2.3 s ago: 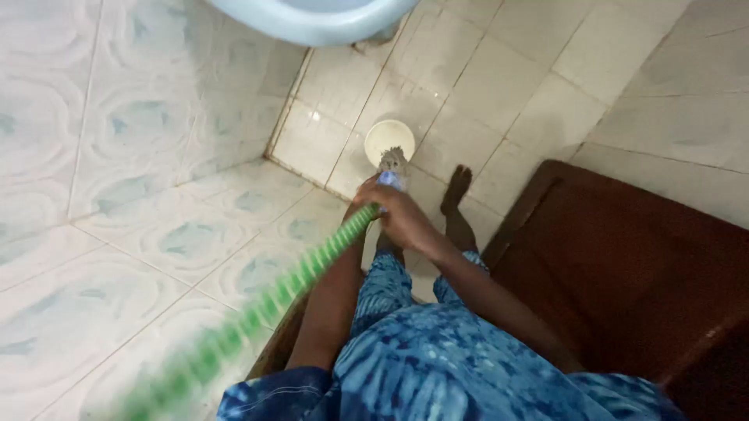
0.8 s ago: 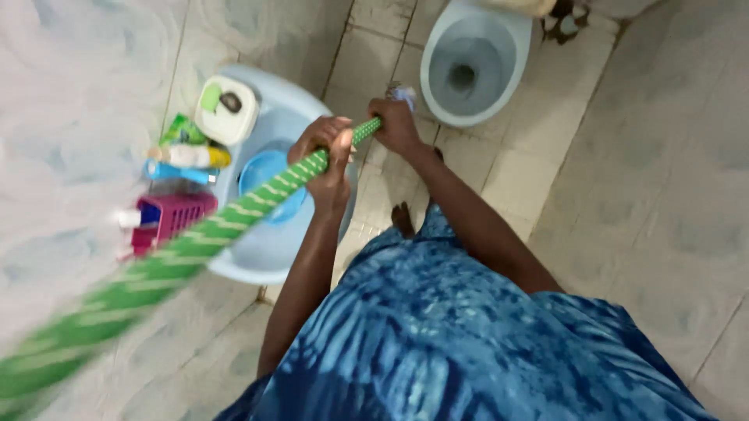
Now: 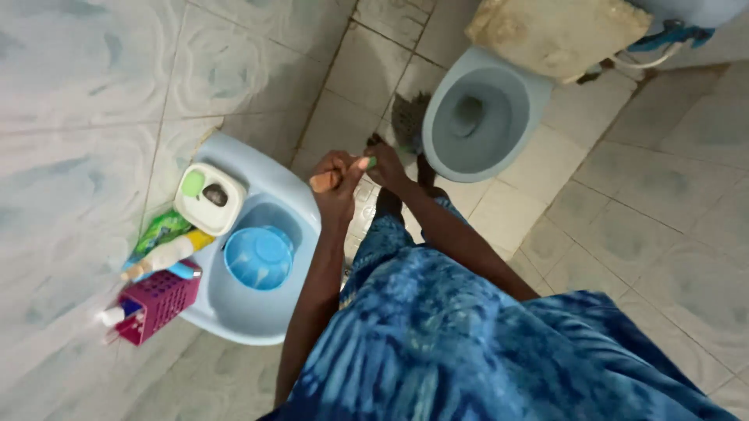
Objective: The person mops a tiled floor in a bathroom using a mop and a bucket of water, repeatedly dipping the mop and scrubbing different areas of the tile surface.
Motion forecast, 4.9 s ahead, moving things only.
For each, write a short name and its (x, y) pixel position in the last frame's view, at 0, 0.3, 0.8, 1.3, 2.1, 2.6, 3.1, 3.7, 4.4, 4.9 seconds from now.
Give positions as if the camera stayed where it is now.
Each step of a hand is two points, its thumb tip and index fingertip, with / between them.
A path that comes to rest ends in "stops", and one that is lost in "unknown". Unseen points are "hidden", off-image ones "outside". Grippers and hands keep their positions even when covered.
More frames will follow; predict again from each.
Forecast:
string mop with green dotted handle: (373, 163) (353, 109) (336, 82) (312, 22) outside (321, 25) outside outside (384, 40) outside
left hand: (363, 165)/(341, 182) (354, 121)/(336, 141) (308, 56)/(297, 81) (284, 19)/(281, 36) outside (295, 46)/(282, 64) (306, 6)/(293, 13) outside (343, 37)/(344, 36) (287, 17)/(284, 26)
right hand: (354, 170)/(359, 159) (343, 101)/(356, 111) (339, 103)/(345, 88) (320, 31)/(325, 40) outside (326, 60)/(330, 56) (327, 11)/(336, 19) (336, 13)/(341, 24) (389, 58)/(390, 56) (327, 15)/(332, 10)

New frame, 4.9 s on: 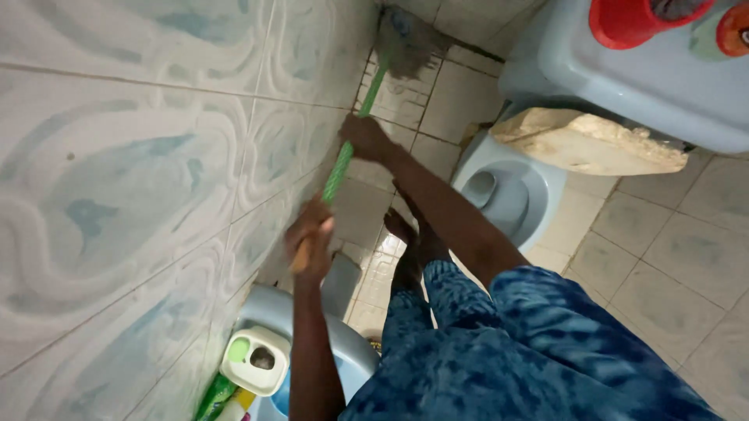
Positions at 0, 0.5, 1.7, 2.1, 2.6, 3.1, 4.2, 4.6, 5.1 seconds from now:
string mop with green dotted handle: (345, 154) (412, 189) (385, 168) (383, 152) (400, 150) (400, 173) (381, 145) (350, 111) (428, 150)
left hand: (331, 223)/(328, 228) (415, 311)/(412, 267) (380, 323)/(367, 303) (372, 299)/(358, 279) (366, 286)/(355, 266) (358, 273)/(349, 274) (368, 269)/(360, 252) (285, 161)/(287, 166) (324, 185)/(357, 172)
right hand: (345, 146)/(350, 141) (406, 174)/(410, 165) (389, 173)/(384, 195) (387, 153)/(379, 174) (403, 144)/(393, 165) (420, 136)/(406, 157) (372, 120)/(376, 123) (348, 122)/(352, 105) (425, 139)/(436, 145)

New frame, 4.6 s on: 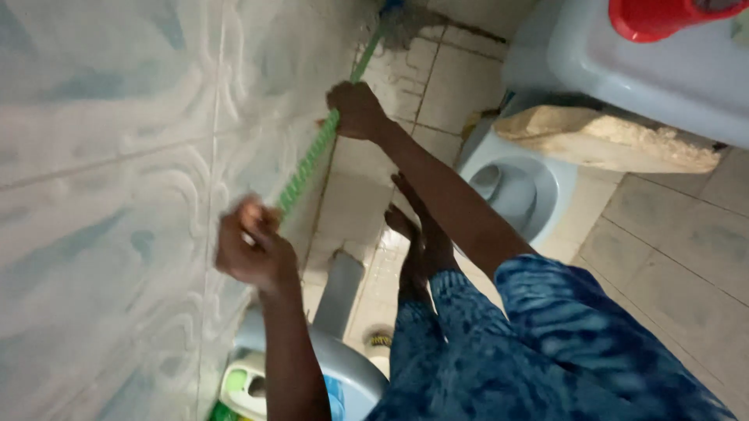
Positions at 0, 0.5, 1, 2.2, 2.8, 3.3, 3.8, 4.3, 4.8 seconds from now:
string mop with green dotted handle: (331, 124) (422, 161) (349, 162) (355, 167) (327, 256) (357, 151) (406, 209) (401, 147) (360, 162)
left hand: (251, 207)/(257, 207) (300, 227)/(339, 203) (350, 295)/(350, 284) (381, 273)/(374, 298) (324, 336)/(324, 344) (306, 234)/(320, 258) (382, 269)/(374, 296) (328, 209)/(329, 238) (288, 247)/(287, 266)
right hand: (334, 128)/(338, 109) (420, 139)/(432, 146) (332, 147)/(354, 151) (341, 150)/(353, 158) (321, 247)/(323, 239) (352, 138)/(358, 139) (397, 187)/(398, 195) (406, 141)/(400, 137) (369, 152)/(364, 148)

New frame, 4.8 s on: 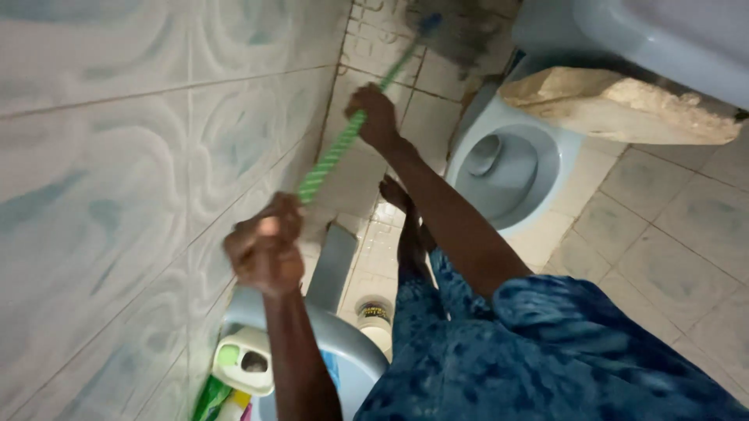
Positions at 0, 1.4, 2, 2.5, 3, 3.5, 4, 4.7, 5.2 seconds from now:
string mop with green dotted handle: (355, 125) (374, 201) (353, 154) (303, 261) (358, 192) (401, 226) (359, 120) (403, 122) (364, 235)
left hand: (276, 219)/(276, 240) (317, 234)/(309, 262) (362, 272)/(355, 294) (336, 311)/(315, 335) (354, 302)/(356, 312) (386, 283)/(373, 310) (345, 196)/(348, 215) (397, 199)/(390, 212) (374, 303)/(372, 331)
right hand: (363, 115)/(357, 111) (379, 188)/(374, 182) (357, 118)/(362, 129) (312, 255)/(311, 249) (349, 169)/(355, 170) (390, 204)/(395, 202) (338, 110)/(354, 100) (383, 98)/(393, 107) (340, 219)/(344, 215)

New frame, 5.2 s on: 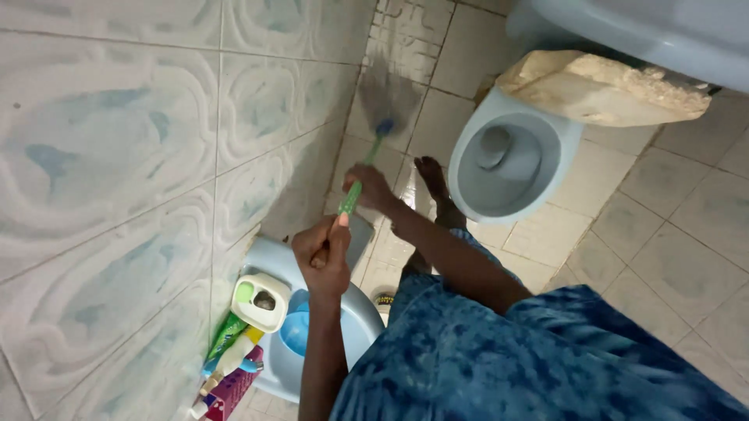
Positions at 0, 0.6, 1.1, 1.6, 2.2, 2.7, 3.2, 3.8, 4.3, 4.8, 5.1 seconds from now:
string mop with green dotted handle: (355, 189) (407, 170) (414, 274) (394, 270) (517, 314) (611, 316) (627, 367) (636, 273) (617, 314) (683, 203) (665, 264)
left hand: (341, 218)/(339, 242) (406, 232)/(398, 244) (416, 323)/(398, 337) (405, 348)/(394, 359) (481, 353)/(484, 352) outside outside (697, 364)/(667, 374) (699, 366)/(670, 374) outside/(723, 278) outside/(735, 296)
right hand: (345, 188)/(349, 184) (399, 151)/(404, 153) (401, 251)/(407, 247) (373, 238)/(379, 235) (501, 293)/(504, 286) (560, 260)/(570, 265) (571, 324)/(580, 318) (577, 224)/(586, 227) (567, 272)/(571, 271) (624, 163)/(631, 160) (611, 239)/(617, 230)

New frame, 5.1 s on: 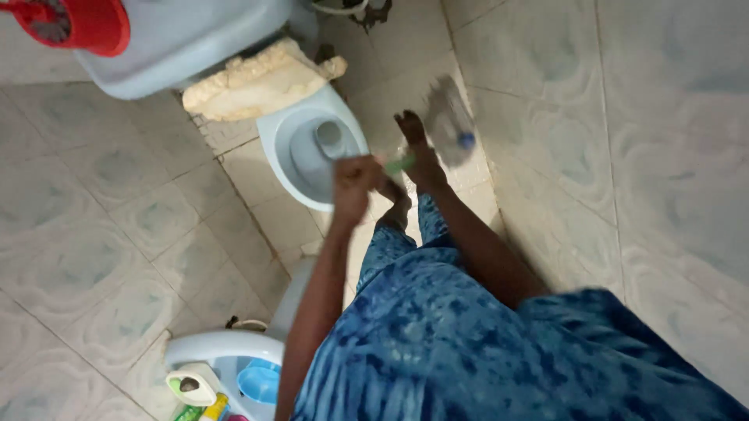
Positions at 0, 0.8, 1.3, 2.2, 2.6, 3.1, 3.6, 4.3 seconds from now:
string mop with green dotted handle: (404, 163) (374, 69) (440, 125) (348, 75) (383, 89) (359, 96) (356, 76) (380, 125)
left hand: (375, 159)/(375, 174) (331, 49)/(330, 86) (443, 105)/(433, 130) (354, 95)/(352, 116) (372, 102)/(373, 119) (346, 110)/(349, 125) (368, 108)/(363, 125) (397, 188)/(371, 207)
right hand: (406, 159)/(406, 148) (376, 77)/(375, 62) (422, 131)/(429, 135) (342, 95)/(349, 88) (380, 104)/(387, 101) (361, 113)/(365, 111) (351, 87)/(355, 83) (369, 132)/(381, 133)

